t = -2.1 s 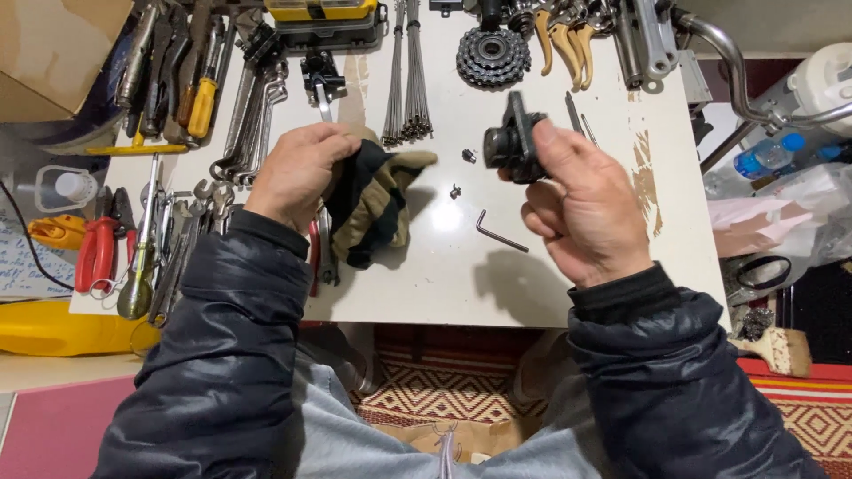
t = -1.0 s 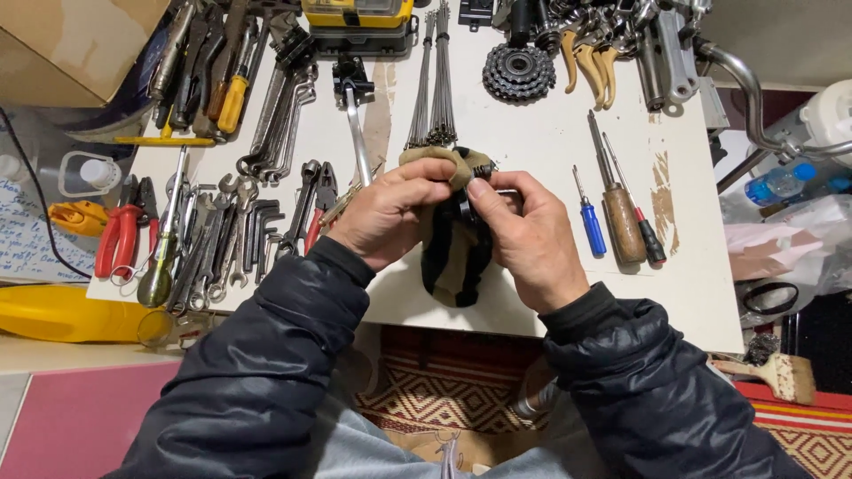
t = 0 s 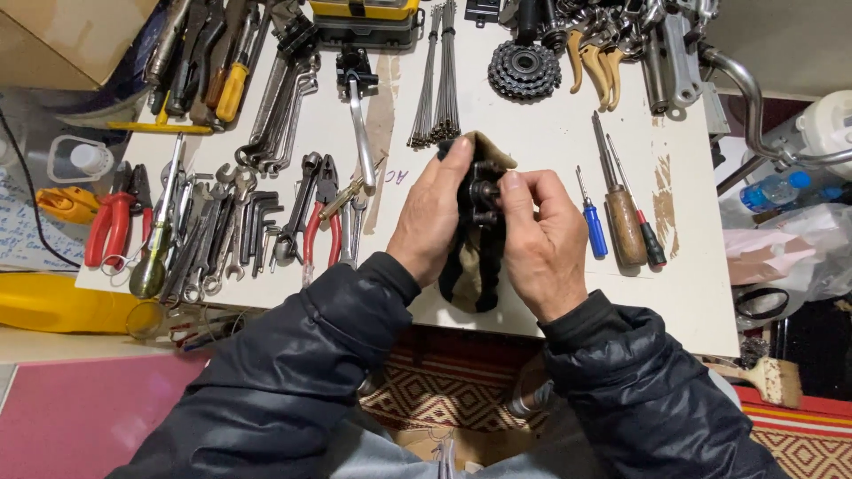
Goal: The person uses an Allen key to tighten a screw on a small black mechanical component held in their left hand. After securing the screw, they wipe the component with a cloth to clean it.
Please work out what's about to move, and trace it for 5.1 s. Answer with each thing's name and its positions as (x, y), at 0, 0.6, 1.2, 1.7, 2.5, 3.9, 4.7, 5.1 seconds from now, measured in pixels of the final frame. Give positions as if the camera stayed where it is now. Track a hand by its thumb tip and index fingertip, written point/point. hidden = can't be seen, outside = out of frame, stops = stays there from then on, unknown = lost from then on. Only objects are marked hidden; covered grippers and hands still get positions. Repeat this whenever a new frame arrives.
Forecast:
black mechanical component (brake caliper): (482, 194) (476, 202) (476, 207) (481, 198) (480, 214) (452, 226) (463, 241) (461, 225)
black and khaki cloth: (471, 253) (468, 262) (468, 268) (474, 256) (477, 268) (456, 275) (458, 285) (462, 274)
left hand: (447, 146)/(468, 161) (456, 147)/(476, 168) (478, 164)/(483, 193) (469, 156)/(495, 163) (476, 163)/(495, 175) (448, 170)/(459, 203) (480, 198)/(494, 220) (471, 182)/(475, 200)
right hand: (513, 174)/(499, 186) (492, 182)/(510, 237) (475, 200)/(506, 246) (514, 173)/(501, 231) (499, 187)/(510, 239) (469, 209)/(480, 256) (473, 235)/(502, 256) (495, 210)/(510, 252)

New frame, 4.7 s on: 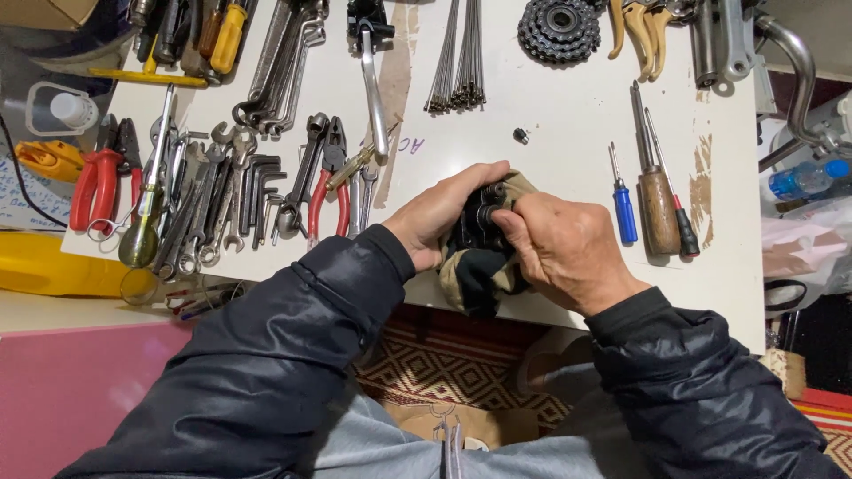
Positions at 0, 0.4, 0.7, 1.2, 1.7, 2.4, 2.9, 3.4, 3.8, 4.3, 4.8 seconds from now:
black mechanical component (brake caliper): (486, 217) (483, 199) (493, 194) (505, 185) (515, 186) (512, 185) (505, 183) (508, 185) (502, 192) (507, 182) (515, 183)
black and khaki cloth: (477, 263) (481, 252) (479, 245) (483, 243) (496, 240) (490, 238) (484, 233) (485, 233) (485, 240) (484, 237) (487, 233)
left hand: (509, 169)/(519, 195) (499, 151)/(499, 171) (503, 156)/(497, 170) (510, 138)/(503, 143) (521, 143)/(505, 144) (520, 145)/(502, 147) (523, 142)/(521, 145) (522, 142)/(515, 145) (521, 139)/(515, 157) (527, 133)/(517, 146) (545, 126)/(540, 127)
right hand: (499, 211)/(529, 236) (526, 184)/(537, 231) (515, 175)/(507, 231) (530, 165)/(509, 223) (532, 163)/(513, 219) (521, 178)/(513, 225) (527, 172)/(526, 222) (535, 178)/(525, 200) (527, 195)/(520, 206) (530, 183)/(520, 202) (537, 178)/(531, 190)

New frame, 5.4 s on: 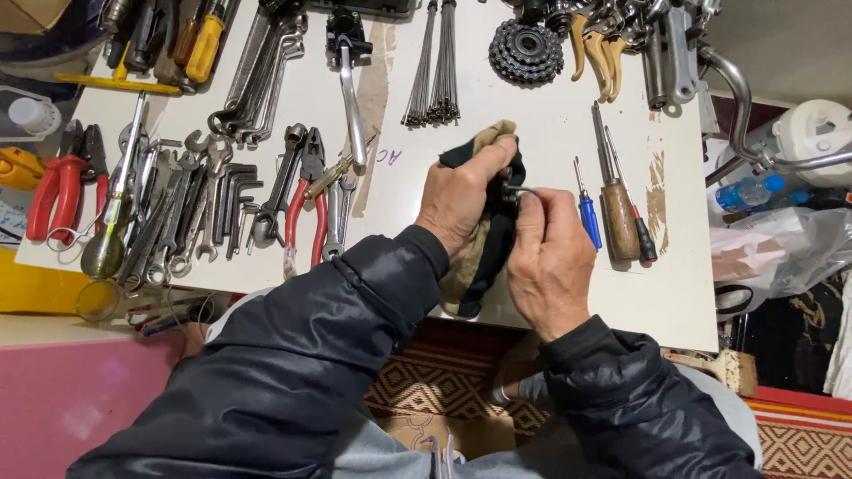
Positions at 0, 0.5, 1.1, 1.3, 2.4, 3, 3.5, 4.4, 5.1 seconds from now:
black mechanical component (brake caliper): (502, 189) (505, 204) (503, 207) (504, 206) (457, 211) (464, 205) (458, 200) (475, 195) (483, 185)
black and khaki cloth: (479, 242) (486, 251) (480, 256) (484, 254) (452, 261) (460, 257) (456, 252) (458, 255) (453, 245)
Allen key: (527, 192) (526, 207) hidden hidden hidden (505, 216) hidden hidden hidden
left hand: (515, 141)/(512, 130) (515, 160)/(505, 176) (514, 169)/(506, 186) (515, 174)/(506, 187) (472, 154)/(461, 191) (483, 126)/(476, 174) (481, 119)/(466, 171) (499, 128)/(485, 186) (493, 98)/(480, 151)
right hand: (534, 194)/(527, 203) (532, 211)/(515, 222) (530, 201)/(521, 234) (530, 205)/(525, 236) (482, 204)/(478, 232) (507, 224)/(521, 236) (529, 225)/(538, 232) (477, 214)/(483, 197) (498, 194)/(507, 185)

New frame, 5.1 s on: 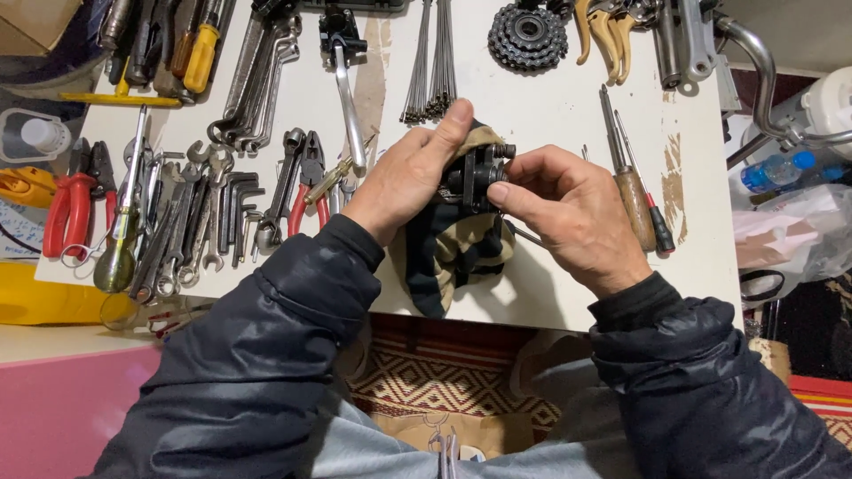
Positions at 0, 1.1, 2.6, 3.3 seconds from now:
black and khaki cloth: (450, 242) (428, 224) (452, 244) (452, 244)
Allen key: hidden hidden (548, 227) (569, 198)
left hand: (474, 89)/(473, 144) (400, 147)/(385, 138) (448, 106)/(489, 151) (479, 111)/(498, 140)
right hand: (494, 188)/(503, 178) (497, 200)/(504, 189) (559, 232)/(563, 236) (566, 201)/(568, 173)

